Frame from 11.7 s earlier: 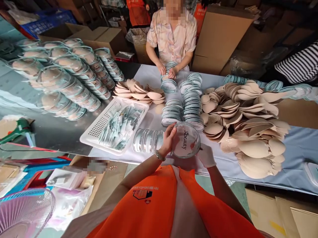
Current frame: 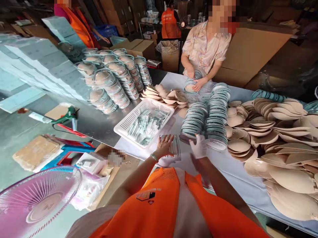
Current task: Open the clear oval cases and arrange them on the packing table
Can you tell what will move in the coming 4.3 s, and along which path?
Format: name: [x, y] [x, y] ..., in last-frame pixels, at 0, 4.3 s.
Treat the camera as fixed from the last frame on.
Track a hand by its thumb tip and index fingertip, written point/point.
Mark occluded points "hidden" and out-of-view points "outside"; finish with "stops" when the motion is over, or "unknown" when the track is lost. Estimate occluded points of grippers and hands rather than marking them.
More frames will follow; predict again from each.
left hand: [172, 156]/[174, 135] [220, 217]/[219, 222]
right hand: [188, 140]/[191, 134] outside

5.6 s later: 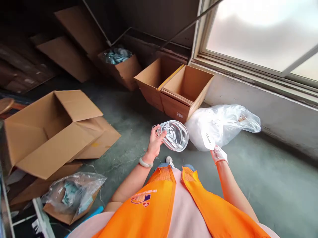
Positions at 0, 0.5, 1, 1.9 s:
clear oval case: [173, 136] [203, 115] [205, 97] [109, 79]
white oval label card: [208, 139] [232, 126] [241, 107] hidden
left hand: [167, 129]/[160, 127] [198, 108]/[189, 110] [203, 98]/[191, 98] [101, 86]/[98, 91]
right hand: [213, 146]/[216, 145] [237, 124]/[239, 126] [200, 106]/[195, 97] [122, 62]/[121, 74]

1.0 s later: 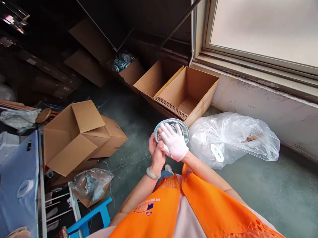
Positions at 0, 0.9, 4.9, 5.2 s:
clear oval case: [172, 132] [73, 115] hidden hidden
left hand: [163, 138]/[156, 132] [64, 124]/[66, 126] outside outside
right hand: [160, 146]/[159, 131] [80, 98]/[89, 105] outside outside

